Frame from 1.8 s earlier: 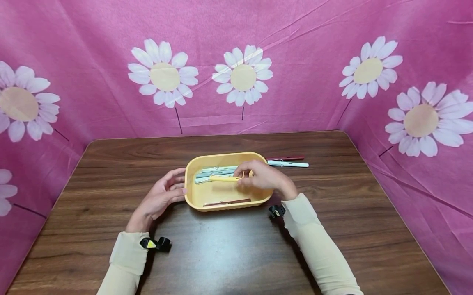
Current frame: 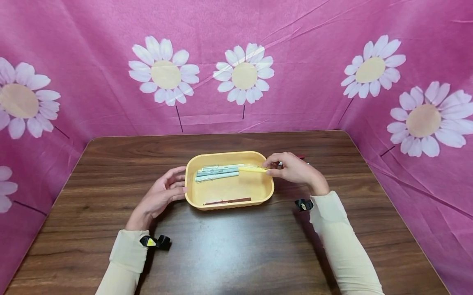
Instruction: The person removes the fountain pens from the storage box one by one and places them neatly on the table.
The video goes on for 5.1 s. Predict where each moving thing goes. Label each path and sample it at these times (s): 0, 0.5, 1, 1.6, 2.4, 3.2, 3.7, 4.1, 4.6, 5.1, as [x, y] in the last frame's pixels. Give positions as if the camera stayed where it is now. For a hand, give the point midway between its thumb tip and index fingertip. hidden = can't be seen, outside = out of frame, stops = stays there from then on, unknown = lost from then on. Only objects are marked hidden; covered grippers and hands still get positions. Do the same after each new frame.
yellow fountain pen: [262, 170] [267, 168] [272, 168] [277, 168] [288, 167] [294, 168] [290, 169] stops
right hand: [270, 172] [277, 171] [282, 171] [286, 171] [297, 170] [304, 171] [299, 171] [299, 170] [299, 169] [300, 165]

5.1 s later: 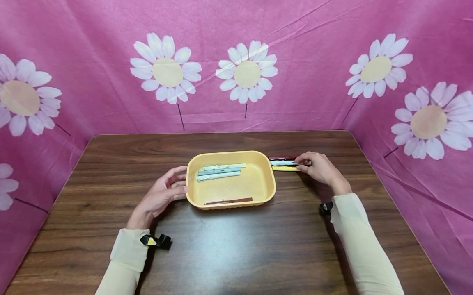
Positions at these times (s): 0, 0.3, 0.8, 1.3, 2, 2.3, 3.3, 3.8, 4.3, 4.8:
right hand: [302, 166] [299, 165] [288, 164] [273, 163] [250, 170] [244, 172] [223, 191] [225, 201] stops

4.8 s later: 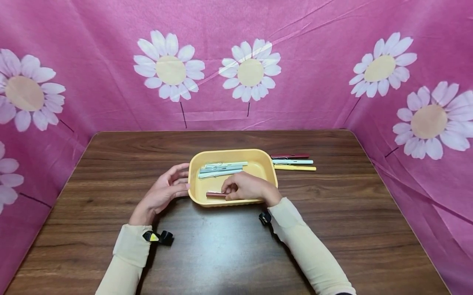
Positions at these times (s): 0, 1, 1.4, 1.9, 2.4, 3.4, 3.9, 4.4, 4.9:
reddish-brown fountain pen: [229, 195] [240, 186] [247, 181] [257, 178] [266, 175] [281, 173] [285, 172] [290, 171] [295, 171]
right hand: [228, 199] [240, 188] [247, 183] [259, 180] [268, 176] [283, 173] [287, 171] [292, 171] [296, 170]

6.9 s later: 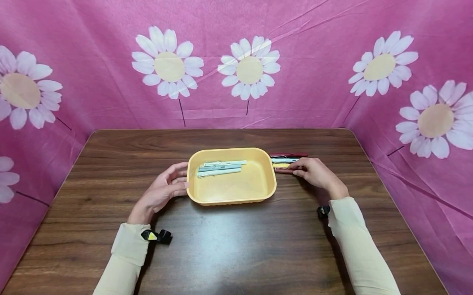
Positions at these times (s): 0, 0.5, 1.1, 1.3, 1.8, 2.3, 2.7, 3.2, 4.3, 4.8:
right hand: [298, 171] [297, 168] [290, 162] [281, 164] [259, 165] [233, 167] [221, 170] [216, 176] [221, 176] [221, 174]

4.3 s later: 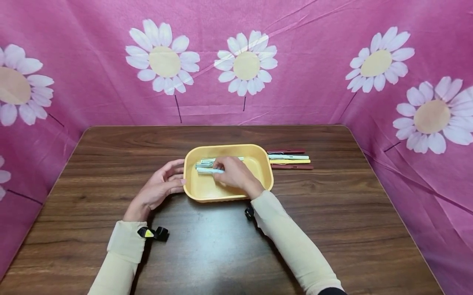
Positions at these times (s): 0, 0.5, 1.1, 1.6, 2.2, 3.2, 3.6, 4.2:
pale blue fountain pen: [219, 171] [220, 169] [225, 164] [239, 161] [258, 158] [275, 158] [279, 161] [287, 161]
right hand: [218, 174] [218, 172] [226, 168] [240, 164] [260, 159] [277, 161] [282, 163] [290, 161]

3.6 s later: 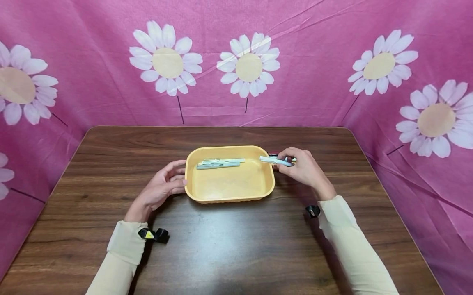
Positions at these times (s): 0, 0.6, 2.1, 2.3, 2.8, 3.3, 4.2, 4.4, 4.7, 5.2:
pale blue fountain pen: [281, 162] [289, 163] [294, 169] [294, 170] [295, 171] [300, 175] stops
right hand: [284, 165] [292, 163] [297, 172] [296, 173] [297, 174] [296, 167] [266, 156] [258, 158] [249, 159] [234, 163]

